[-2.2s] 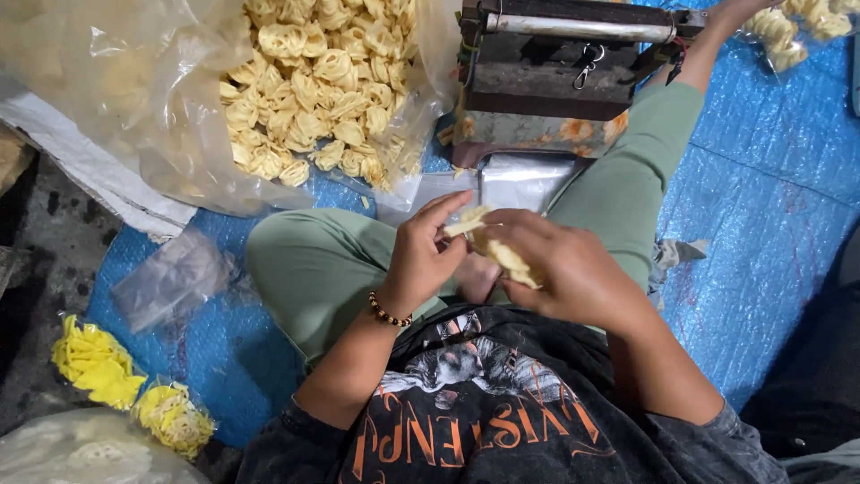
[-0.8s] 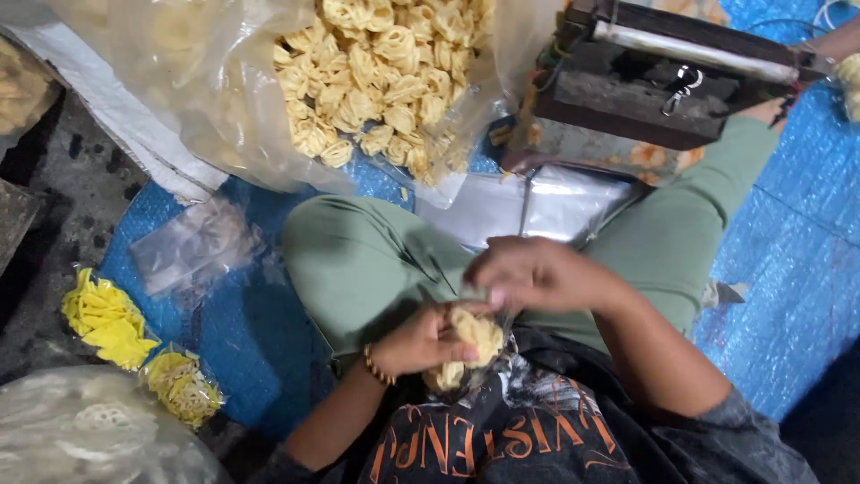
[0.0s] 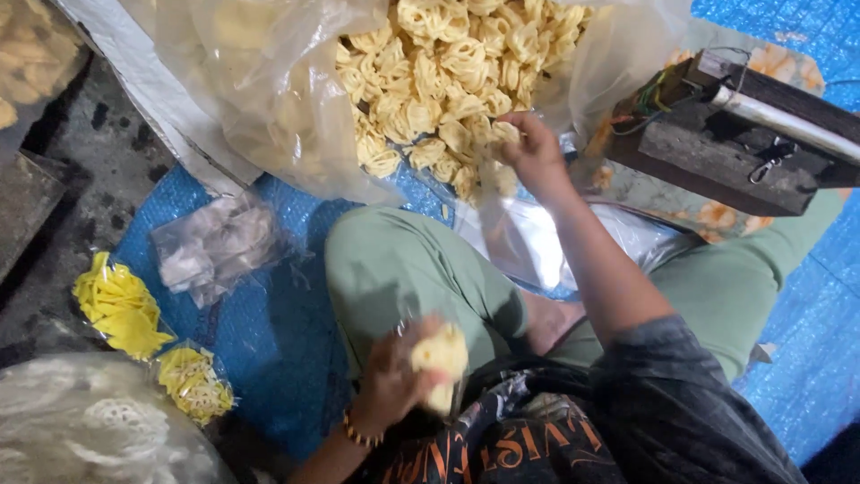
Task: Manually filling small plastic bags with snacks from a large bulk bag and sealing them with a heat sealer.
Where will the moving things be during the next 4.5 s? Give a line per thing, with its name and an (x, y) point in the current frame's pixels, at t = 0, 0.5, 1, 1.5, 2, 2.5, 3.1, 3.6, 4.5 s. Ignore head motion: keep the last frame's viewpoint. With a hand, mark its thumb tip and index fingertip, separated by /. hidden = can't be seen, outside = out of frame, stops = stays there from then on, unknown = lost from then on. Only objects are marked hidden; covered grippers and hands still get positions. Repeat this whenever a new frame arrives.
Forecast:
small clear plastic snack bag: (435, 363) (532, 354) (547, 389) (520, 394) (467, 366) (465, 290) (626, 407) (647, 418) (634, 411)
yellow rosette cracker: (439, 352) (542, 341) hidden hidden hidden hidden hidden hidden hidden
yellow rosette cracker: (501, 136) (594, 325) (581, 379) (521, 379) (468, 359) (466, 274) hidden hidden hidden
yellow rosette cracker: hidden hidden hidden hidden hidden (513, 126) (674, 401) (663, 399) (649, 388)
left hand: (446, 370)/(432, 326) (549, 376)/(542, 307) (545, 390)/(541, 327) (531, 402)/(546, 360) (448, 385)/(479, 322) (469, 285)/(470, 230) (611, 406)/(614, 351) (633, 419)/(610, 341) (640, 401)/(633, 323)
right hand: (502, 151)/(501, 120) (587, 330)/(563, 308) (608, 429)/(585, 363) (604, 372)/(604, 373) (508, 114)/(508, 87) (533, 131)/(539, 110) (683, 395)/(681, 382) (714, 426)/(708, 393) (687, 376)/(687, 371)

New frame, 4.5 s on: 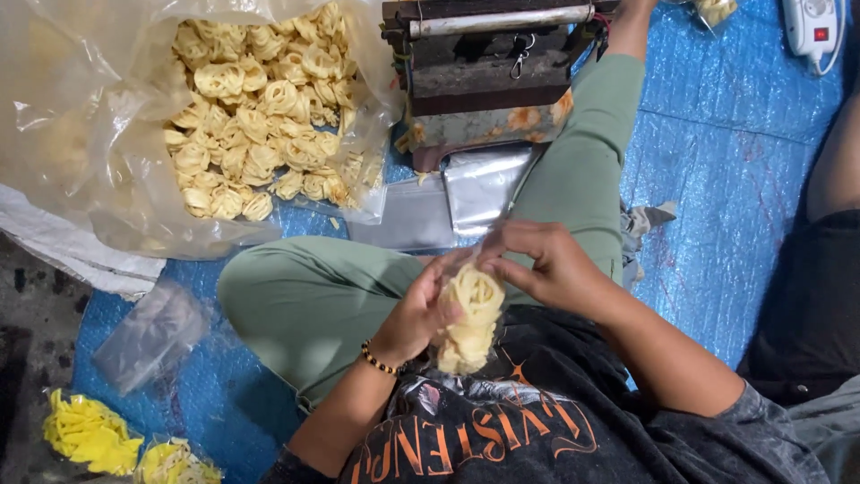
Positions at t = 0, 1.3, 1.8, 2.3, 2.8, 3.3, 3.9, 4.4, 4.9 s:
small clear plastic snack bag: (469, 316) (455, 265) (463, 240) (508, 144) (494, 105) (495, 103) (447, 220) (428, 251) hidden
yellow rosette cracker: (474, 292) (457, 265) (465, 241) (509, 139) (501, 83) (505, 81) (448, 210) (420, 242) hidden
left hand: (470, 305)/(469, 246) (446, 244)/(443, 246) (417, 226)/(426, 207) (466, 135)/(468, 140) (453, 50)/(457, 53) (454, 47)/(457, 50) (376, 180)/(393, 179) (375, 210)/(400, 203) (450, 204)/(447, 192)
right hand: (482, 267)/(480, 264) (485, 241)/(485, 241) (519, 240)/(519, 231) (545, 115)/(548, 114) (545, 44)/(543, 48) (552, 46)/(548, 45) (551, 163)/(532, 172) (459, 259)/(449, 234) outside

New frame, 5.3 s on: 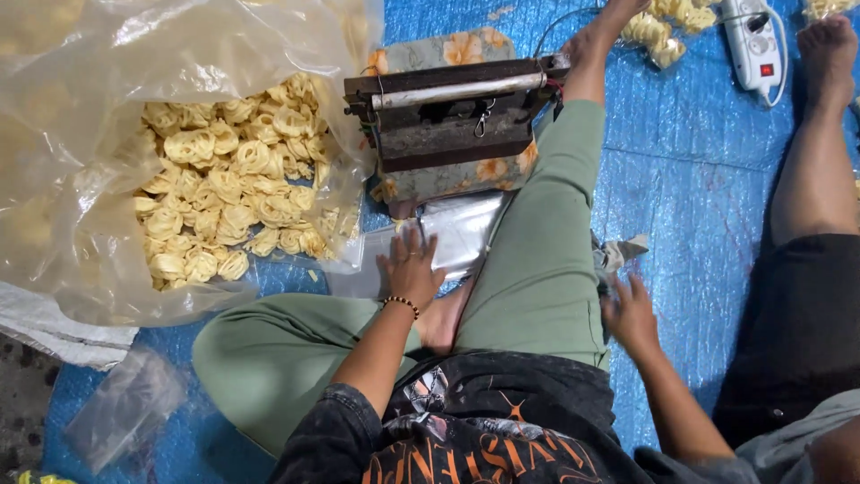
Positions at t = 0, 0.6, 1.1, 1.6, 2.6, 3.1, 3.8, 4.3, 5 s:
small clear plastic snack bag: hidden (381, 256) (385, 260) (395, 309) (308, 255) (284, 243) (298, 239) (314, 264) (315, 266)
left hand: (444, 269)/(433, 236) (426, 260)/(414, 238) (416, 251)/(401, 220) (391, 326)/(392, 315) (290, 250)/(290, 244) (273, 248)/(258, 232) (289, 257)/(265, 231) (291, 258)/(292, 253) (292, 263)/(291, 250)
right hand: (604, 302)/(613, 278) (591, 305)/(595, 287) (613, 294)/(619, 274) (438, 282)/(428, 280) (273, 114)/(274, 123) (311, 139)/(294, 120) (323, 133)/(292, 108) (334, 123)/(325, 114) (282, 107)/(285, 99)

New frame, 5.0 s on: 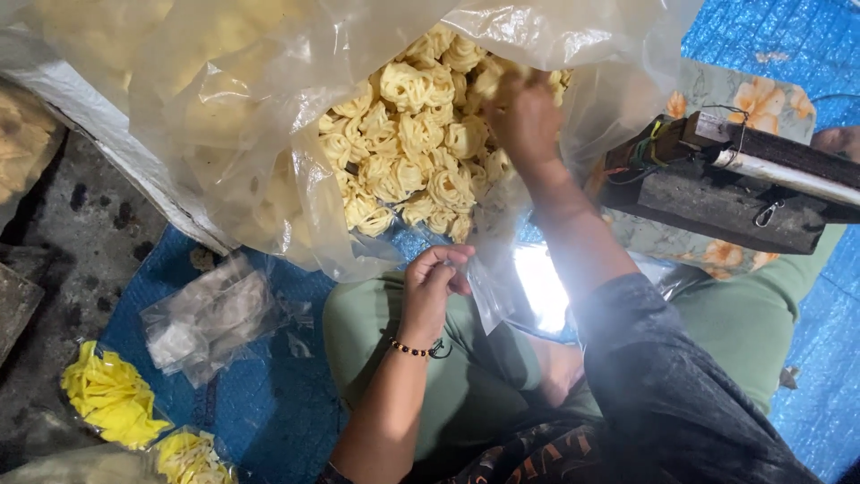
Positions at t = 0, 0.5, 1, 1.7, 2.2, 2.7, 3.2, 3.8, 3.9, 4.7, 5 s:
small clear plastic snack bag: (485, 292) (486, 301) (506, 298) (625, 397) (600, 387) (549, 378) (494, 322) (570, 383) (574, 388) (575, 404) (555, 473)
yellow rosette cracker: hidden hidden (524, 253) (654, 392) (619, 402) (558, 358) (498, 314) (576, 383) (580, 390) (547, 453) (537, 472)
yellow rosette cracker: hidden hidden (547, 208) (713, 400) (669, 376) (630, 355) (573, 335) (681, 321) (752, 387) (587, 393) (562, 461)
left hand: (452, 273)/(462, 261) (448, 261)/(447, 252) (495, 279)/(499, 269) (598, 377)/(631, 322) (584, 391)/(621, 345) (522, 367)/(526, 308) (479, 350)/(499, 326) (579, 455)/(632, 420) (580, 447)/(631, 415) (563, 414)/(585, 354) outside/(560, 438)
right hand: (495, 86)/(507, 80) (470, 145)/(451, 122) (529, 291)/(526, 222) (691, 432)/(681, 416) (651, 441)/(628, 410) (535, 420)/(541, 364) (607, 263)/(607, 250) (677, 310)/(687, 260) (762, 376)/(757, 295) (577, 429)/(581, 407) outside/(594, 474)

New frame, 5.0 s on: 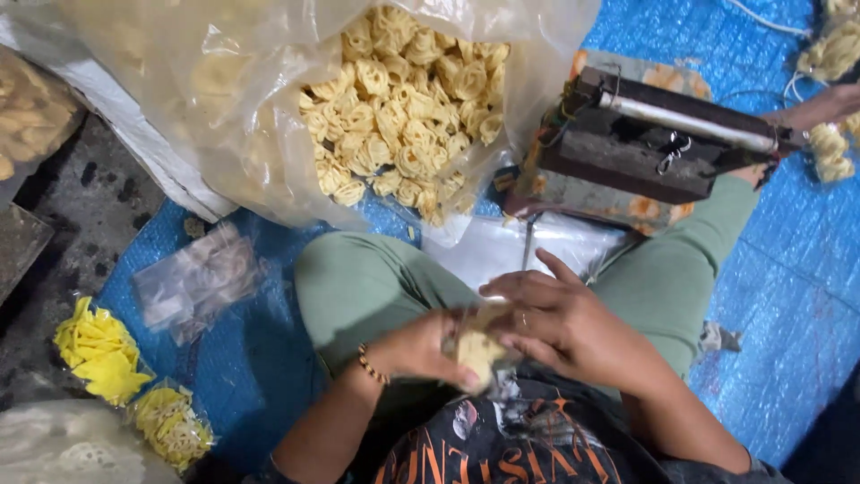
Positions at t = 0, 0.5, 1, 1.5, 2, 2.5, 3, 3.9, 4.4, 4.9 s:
small clear plastic snack bag: (480, 350) (459, 263) (444, 241) (498, 265) (612, 362) (592, 385) (599, 331) (602, 348) (582, 349) (611, 330)
yellow rosette cracker: (474, 366) (450, 281) (439, 263) (485, 289) (592, 391) (583, 414) (594, 365) hidden hidden hidden
yellow rosette cracker: (484, 336) (469, 236) (447, 214) (509, 249) hidden hidden hidden hidden hidden hidden
yellow rosette cracker: hidden hidden hidden (556, 196) (672, 341) (600, 361) (597, 301) (607, 336) (587, 327) (610, 322)
left hand: (480, 391)/(497, 341) (455, 304)/(468, 266) (439, 266)/(450, 241) (493, 311)/(498, 254) (579, 366)/(591, 340) (583, 369)/(593, 336) (614, 342)/(610, 262) (607, 367)/(625, 321) (586, 346)/(596, 301) (598, 310)/(603, 295)
right hand: (501, 336)/(501, 331) (460, 116)/(462, 122) (427, 113)/(439, 105) (545, 219)/(560, 166) (706, 348)/(676, 325) (616, 341)/(631, 353) (726, 260)/(758, 227) (647, 350)/(645, 328) (644, 327)/(618, 316) (651, 327)/(649, 318)

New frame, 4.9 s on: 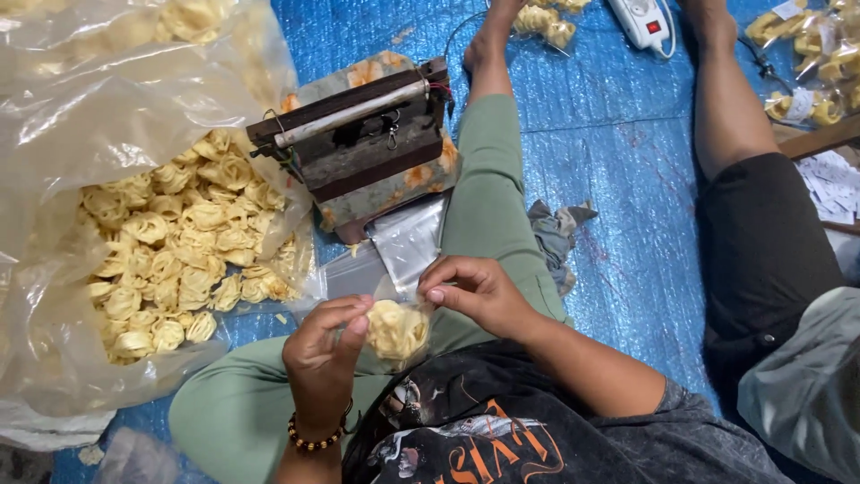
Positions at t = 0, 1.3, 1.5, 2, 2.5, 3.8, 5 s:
small clear plastic snack bag: (396, 329) (384, 201) (374, 188) (372, 183) (383, 285) (408, 335) hidden
yellow rosette cracker: (391, 324) (369, 182) (358, 164) (356, 160) hidden hidden hidden
left hand: (369, 326)/(365, 312) (338, 177)/(347, 177) (319, 157)/(322, 157) (317, 149)/(321, 151) (364, 253)/(370, 252) (257, 347)/(275, 308) (385, 291)/(360, 266)
right hand: (432, 298)/(426, 293) (403, 142)/(405, 140) (387, 123)/(389, 124) (389, 119)/(391, 120) (373, 248)/(369, 247) (427, 327)/(412, 323) (407, 288)/(389, 273)

